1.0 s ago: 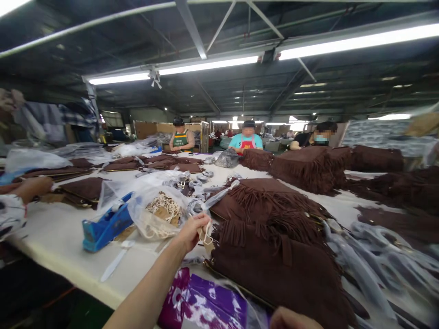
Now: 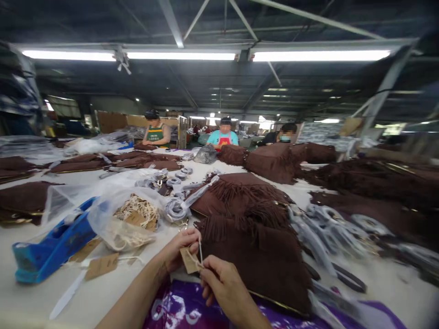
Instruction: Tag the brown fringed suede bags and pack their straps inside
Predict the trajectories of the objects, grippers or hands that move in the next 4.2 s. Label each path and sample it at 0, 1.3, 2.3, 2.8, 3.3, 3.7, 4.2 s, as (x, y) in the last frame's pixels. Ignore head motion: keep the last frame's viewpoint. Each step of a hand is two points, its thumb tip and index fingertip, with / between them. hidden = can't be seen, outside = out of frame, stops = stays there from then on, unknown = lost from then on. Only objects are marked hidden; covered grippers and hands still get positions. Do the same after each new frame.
left hand: (202, 235)/(198, 241) outside (314, 324)/outside (308, 312)/outside (288, 301)/outside (304, 319)/outside (303, 317)/(286, 307)
right hand: (200, 271)/(199, 280) outside outside outside outside outside outside

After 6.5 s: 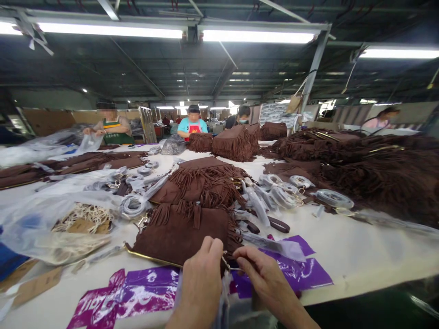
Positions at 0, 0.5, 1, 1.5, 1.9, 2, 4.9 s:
kraft hang tag with string: hidden (254, 297) (255, 298) (249, 287) (238, 257) (237, 252) hidden
left hand: (212, 255)/(221, 262) (221, 242)/(223, 251) (227, 255)/(227, 269) (222, 248)/(219, 253) (221, 249)/(225, 251) (221, 250)/(224, 254) (43, 290)/(44, 296)
right hand: (239, 258)/(235, 263) (230, 249)/(231, 259) (231, 249)/(233, 261) (245, 260)/(239, 260) (236, 255)/(235, 258) (233, 258)/(233, 261) unknown

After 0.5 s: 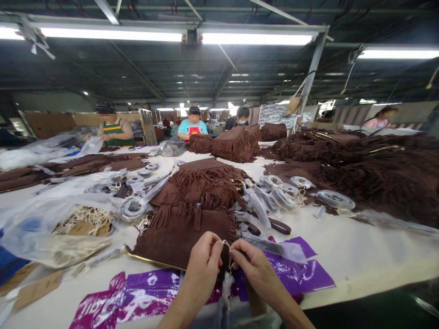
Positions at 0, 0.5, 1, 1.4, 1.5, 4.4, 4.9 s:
kraft hang tag with string: (255, 300) (256, 301) (250, 289) (238, 258) (237, 254) hidden hidden
left hand: (222, 244)/(224, 253) (228, 256)/(228, 271) (222, 250)/(220, 255) (222, 250)/(226, 252) (222, 252)/(224, 256) (43, 293)/(44, 300) (42, 294)/(49, 295)
right hand: (231, 250)/(232, 261) (232, 251)/(234, 262) (246, 262)/(240, 262) (236, 256)/(236, 260) (234, 260)/(233, 262) unknown

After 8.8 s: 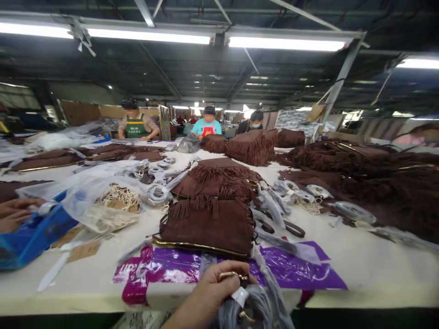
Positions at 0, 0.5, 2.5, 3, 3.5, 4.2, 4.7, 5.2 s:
brown fringed suede bag: (207, 227) (207, 227) (207, 227) (218, 228) (226, 231) (217, 232) (215, 234) (212, 234)
coiled strap in plastic wrap: (247, 308) (244, 326) hidden hidden hidden hidden hidden hidden
left hand: (244, 281)/(250, 270) (249, 300)/(251, 295) unknown

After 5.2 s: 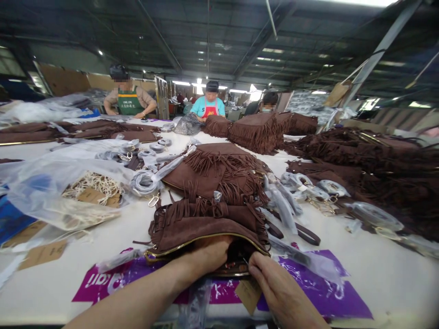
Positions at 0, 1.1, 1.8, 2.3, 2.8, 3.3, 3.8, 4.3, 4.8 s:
brown fringed suede bag: (207, 230) (206, 229) (207, 230) (206, 231) (207, 231) (206, 228) (196, 221) (200, 219) (201, 222)
right hand: (252, 267)/(254, 280) (247, 256)/(250, 268) (249, 256)/(250, 268) (253, 248)/(245, 252) (250, 243)/(242, 245) (245, 231)/(239, 235) (236, 207)/(233, 219) (236, 217)/(231, 222) (241, 211)/(239, 221)

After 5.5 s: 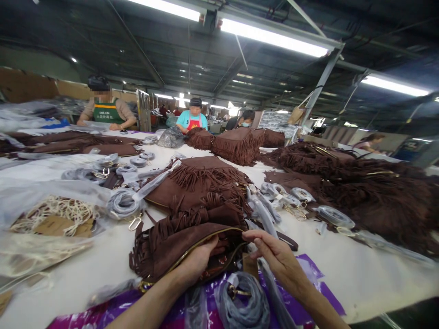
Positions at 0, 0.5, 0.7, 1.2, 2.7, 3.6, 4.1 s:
left hand: (224, 234)/(229, 234) (224, 235)/(231, 240) (220, 233)/(227, 241) (227, 245)/(220, 264) (238, 278)/(237, 283) (239, 277)/(235, 280) (240, 279)/(239, 281)
right hand: (255, 239)/(245, 239) (249, 255)/(247, 260) (253, 257)/(252, 266) (246, 257)/(252, 269) (252, 265)/(257, 273) (248, 266)/(241, 267) (237, 263)/(234, 272)

